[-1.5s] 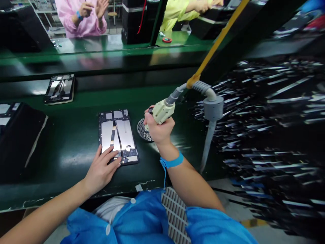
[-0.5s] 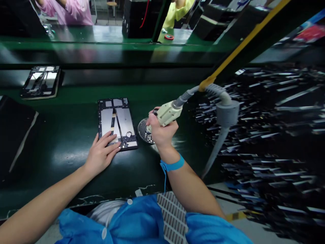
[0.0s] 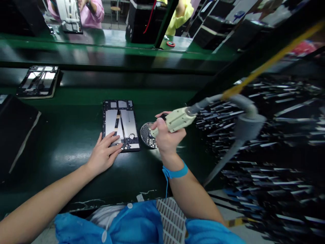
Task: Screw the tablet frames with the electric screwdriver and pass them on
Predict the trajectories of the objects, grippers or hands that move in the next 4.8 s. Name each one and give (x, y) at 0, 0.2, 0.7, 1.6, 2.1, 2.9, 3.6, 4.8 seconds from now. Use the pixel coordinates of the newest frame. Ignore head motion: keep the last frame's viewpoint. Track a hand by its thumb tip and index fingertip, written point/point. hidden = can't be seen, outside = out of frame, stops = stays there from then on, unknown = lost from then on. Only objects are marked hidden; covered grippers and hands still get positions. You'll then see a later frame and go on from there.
pale green electric screwdriver: (178, 120) (169, 127) (149, 132) (178, 117) (186, 118) (141, 134) (162, 123) hidden
open black tablet frame: (120, 125) (121, 124) (119, 124) (122, 124) (121, 125) (118, 123) (109, 80) (82, 80)
left hand: (119, 149)/(123, 146) (121, 149)/(126, 146) (121, 149)/(126, 146) (120, 150)/(125, 146) (122, 152)/(125, 142) (122, 151)/(125, 139) (120, 113)/(119, 104) outside
right hand: (158, 118)/(160, 116) (146, 124)/(149, 120) (127, 134)/(133, 126) (160, 115)/(164, 113) (163, 115)/(167, 112) (120, 138)/(125, 127) (147, 122)/(148, 120) unknown

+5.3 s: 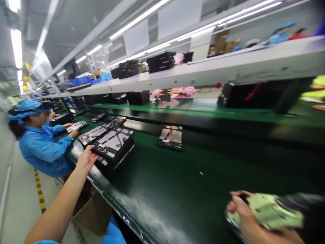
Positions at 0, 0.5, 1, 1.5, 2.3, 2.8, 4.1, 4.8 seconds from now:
pale green electric screwdriver: hidden (268, 213) (262, 211) (266, 214) (265, 210) (266, 212) (269, 214) (239, 209)
open black tablet frame: (113, 142) (173, 181) (191, 213) (189, 212) (194, 214) (193, 214) (192, 191) (190, 185)
left hand: (94, 146)/(94, 145) (147, 184)/(147, 178) (175, 226)/(173, 219) (199, 229)/(196, 229) (176, 234)/(184, 235) outside (181, 220)/(190, 222) (186, 216)/(193, 217)

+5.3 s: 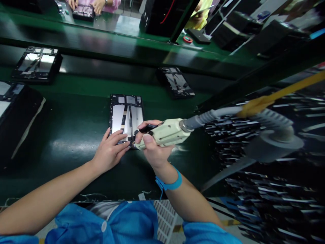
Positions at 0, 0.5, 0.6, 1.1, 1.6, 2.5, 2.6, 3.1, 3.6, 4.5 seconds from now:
pale green electric screwdriver: (169, 133) (168, 133) (168, 132) (168, 133) (168, 134) (160, 136) (166, 135) (188, 123) (179, 123) (159, 134)
right hand: (144, 134)/(147, 124) (144, 134)/(147, 124) (143, 134)/(146, 125) (143, 134)/(145, 125) (142, 135)/(145, 125) (135, 137)/(141, 129) (145, 133)/(151, 126) (165, 119)/(167, 117) (158, 121)/(162, 117) (133, 135)/(137, 125)

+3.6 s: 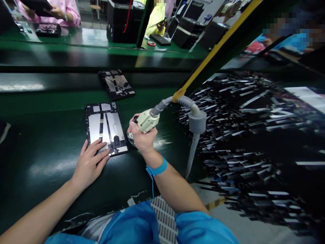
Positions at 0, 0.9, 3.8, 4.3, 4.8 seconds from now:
pale green electric screwdriver: (147, 121) (126, 136) (144, 120) stops
open black tablet frame: (106, 129) (92, 129) outside stops
open black tablet frame: (117, 84) (117, 84) hidden (102, 143) (111, 149)
right hand: (129, 123)/(133, 119) (104, 142)/(107, 132) (132, 123)/(133, 120) (131, 122)/(132, 121) (128, 123)/(130, 120)

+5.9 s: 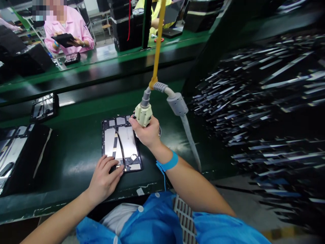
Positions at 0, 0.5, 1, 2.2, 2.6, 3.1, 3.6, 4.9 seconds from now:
pale green electric screwdriver: (143, 114) (151, 113) (153, 113) (130, 127) (127, 131) (158, 111) (159, 109) (136, 121)
open black tablet frame: (121, 144) (117, 129) (116, 127) (109, 126) (112, 125) (114, 127) (112, 127) (110, 114)
left hand: (118, 172)/(125, 168) (120, 151)/(122, 148) (119, 150)/(122, 147) (119, 150)/(124, 147) (118, 150)/(122, 147) (119, 151)/(122, 147) (121, 151)/(122, 145) (115, 132)/(116, 127)
right hand: (131, 120)/(134, 117) (136, 117)/(139, 114) (138, 118)/(140, 115) (114, 134)/(117, 127) (112, 137)/(115, 130) (142, 113)/(146, 110) (143, 112)/(147, 109) (119, 126)/(122, 119)

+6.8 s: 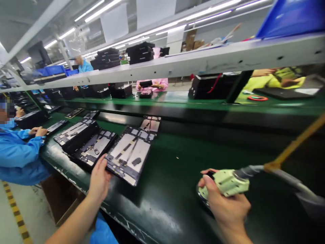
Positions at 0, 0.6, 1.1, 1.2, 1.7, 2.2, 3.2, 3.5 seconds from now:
pale green electric screwdriver: (229, 183) (225, 184) (224, 184) (224, 183) (225, 185) (244, 188) (250, 181) (238, 174)
open black tablet frame: (129, 154) (174, 187) (175, 188) (174, 187) (174, 187) (174, 183) (175, 169) (175, 168)
left hand: (107, 158)/(107, 154) (158, 203)/(159, 195) (170, 209)/(173, 208) (169, 206)/(173, 208) (160, 222)/(169, 225) (163, 210)/(171, 211) (171, 198)/(176, 198) (171, 198)/(175, 198)
right hand: (203, 173)/(207, 171) (201, 178)/(205, 175) (200, 178)/(203, 176) (201, 178)/(203, 176) (201, 178)/(204, 176) (214, 178)/(217, 175) (221, 171)/(228, 171) (212, 165)/(217, 166)

